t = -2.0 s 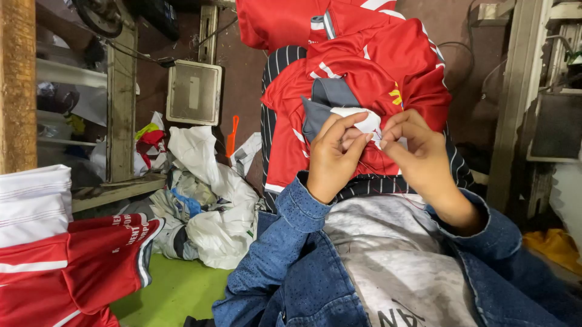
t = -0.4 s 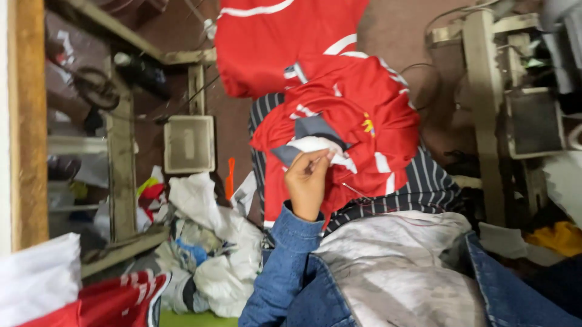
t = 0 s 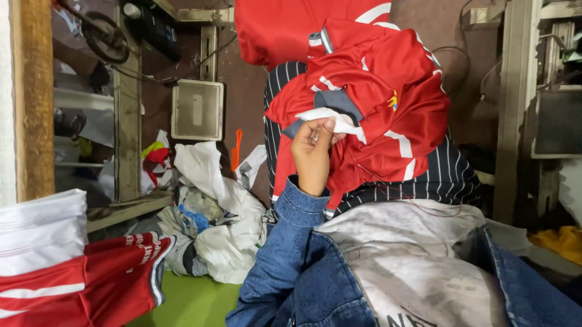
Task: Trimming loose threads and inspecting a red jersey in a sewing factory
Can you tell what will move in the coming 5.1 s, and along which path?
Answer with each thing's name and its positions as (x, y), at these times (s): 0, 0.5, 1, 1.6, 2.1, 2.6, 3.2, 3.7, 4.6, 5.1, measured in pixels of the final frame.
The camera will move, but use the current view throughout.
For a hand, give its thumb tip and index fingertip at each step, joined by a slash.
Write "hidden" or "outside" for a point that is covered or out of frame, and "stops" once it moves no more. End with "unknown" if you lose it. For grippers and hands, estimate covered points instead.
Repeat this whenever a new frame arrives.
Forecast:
red jersey with grey collar: (362, 109) (356, 109) (357, 109) (354, 109) (356, 108) (348, 104) (351, 98) (362, 101) (352, 107) (354, 108)
yellow-handled scissors: hidden hidden hidden (390, 187) (406, 152) (328, 9) stops
left hand: (329, 121)/(331, 119) (316, 119)/(323, 123) (315, 121)/(322, 124) (323, 124)/(328, 126) (318, 121)/(323, 124) (316, 116)/(321, 119) (315, 108)/(319, 111) (339, 117)/(337, 108) (299, 116)/(290, 110) (305, 117)/(290, 112)

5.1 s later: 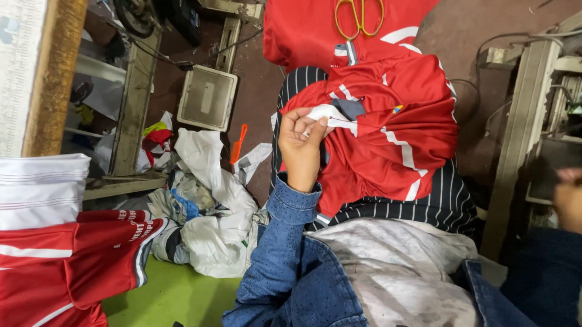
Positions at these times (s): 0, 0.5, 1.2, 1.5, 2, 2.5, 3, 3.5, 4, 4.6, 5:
sewing needle with red thread: hidden (389, 143) (389, 146) (405, 134) (393, 137) (392, 139) (391, 140) (392, 144) (390, 150) (392, 143) hidden
left hand: (324, 120)/(310, 113) (366, 141)/(374, 131) (386, 153)/(385, 140) (365, 136)/(365, 124) (366, 137)/(365, 126) (367, 138)/(365, 126) (367, 138)/(365, 126) (370, 141)/(369, 129) (375, 146)/(372, 136) (373, 143)/(364, 128) (361, 138)/(360, 130)
right hand: (556, 186)/(563, 169) (397, 143)/(398, 141) (401, 140)/(396, 140) (419, 140)/(411, 137) (409, 142)/(402, 135) (408, 144)/(400, 135) (409, 145)/(401, 138) (408, 148)/(401, 140) (404, 154)/(395, 147) (395, 141)/(395, 147) (399, 153)/(394, 138)

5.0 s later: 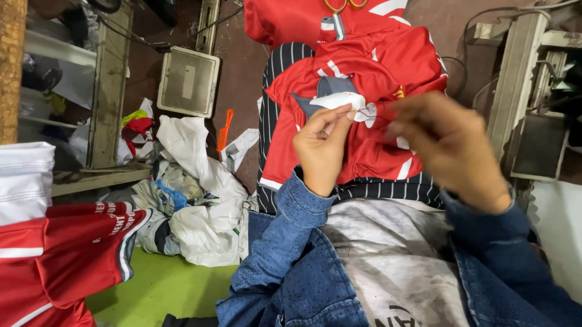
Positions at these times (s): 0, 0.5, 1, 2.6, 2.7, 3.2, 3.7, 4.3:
red jersey with grey collar: (362, 94) (364, 102) (362, 93) (360, 101) (361, 100) (370, 103) (371, 100) (371, 96)
yellow-handled scissors: (345, 4) (345, 4) (345, 4) (345, 4) (345, 4) outside outside (419, 139)
left hand: (352, 116)/(350, 107) (326, 105)/(324, 99) (338, 110)/(313, 95) (327, 104)/(308, 89) (330, 104)/(308, 89) (340, 117)/(332, 99) (340, 115)/(336, 100) (341, 113)/(329, 93)
right hand: (392, 129)/(387, 113) (545, 70)/(553, 38) (361, 97)/(355, 106) (449, 217)/(431, 208) (417, 181)/(388, 157) (340, 0)/outside (366, 13)/(372, 6) (424, 171)/(400, 166)

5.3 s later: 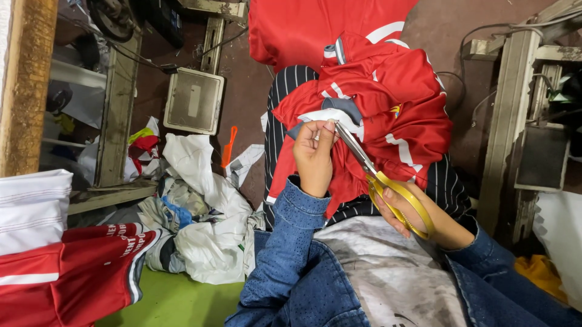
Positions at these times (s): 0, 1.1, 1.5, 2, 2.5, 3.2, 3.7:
yellow-handled scissors: (377, 177) outside (351, 12) stops
sewing needle with red thread: hidden hidden hidden (387, 122) (381, 123) (383, 138) (382, 138)
left hand: (327, 124)/(329, 125) (327, 122)/(325, 126) (316, 118)/(311, 116) (368, 145)/(376, 145) (350, 142)/(358, 137) (373, 147)/(375, 144) (376, 149)/(365, 155)
right hand: (385, 188)/(381, 208) (350, 22)/(361, 6) (331, 140)/(319, 116) (394, 115)/(390, 113) (394, 119)/(389, 120) (385, 138)/(382, 148) (388, 134)/(384, 146)

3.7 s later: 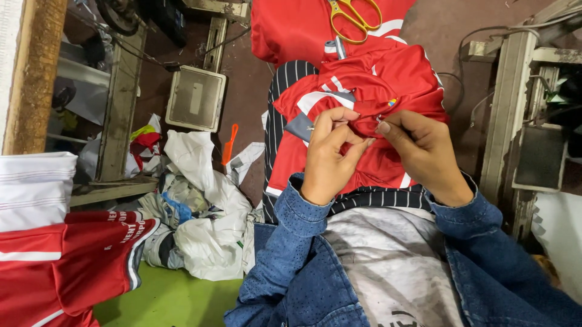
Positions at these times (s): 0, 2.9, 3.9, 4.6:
red jersey with grey collar: (362, 109) (362, 109) (374, 107) (378, 108)
left hand: (371, 137)/(360, 142) (188, 109)/(182, 112) (363, 109)/(378, 136) (375, 124)/(367, 123)
right hand: (383, 123)/(378, 134) (499, 91)/(500, 93) (387, 140)/(388, 135) (444, 135)/(444, 141)

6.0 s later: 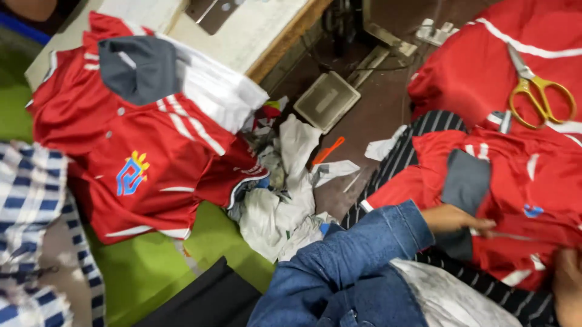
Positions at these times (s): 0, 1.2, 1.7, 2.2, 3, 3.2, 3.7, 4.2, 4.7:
red jersey with grey collar: (505, 204) (507, 205) (507, 206) (507, 205) (509, 203) (512, 207) (515, 192) (525, 200) (527, 196)
left hand: (493, 224)/(492, 235) (494, 221)/(496, 231) (496, 221)/(494, 233) (488, 212)/(492, 222) (490, 211)/(493, 223) (490, 212)/(492, 223) (484, 204)/(483, 215) (488, 210)/(479, 220) (510, 223)/(498, 208)
right hand: (574, 240)/(564, 252) (569, 252)/(561, 256) (573, 247)/(567, 270) (570, 245)/(572, 248) (573, 243)/(570, 247) (571, 247)/(577, 244) (581, 259)/outside (566, 256)/(574, 254) (538, 229)/(535, 228)

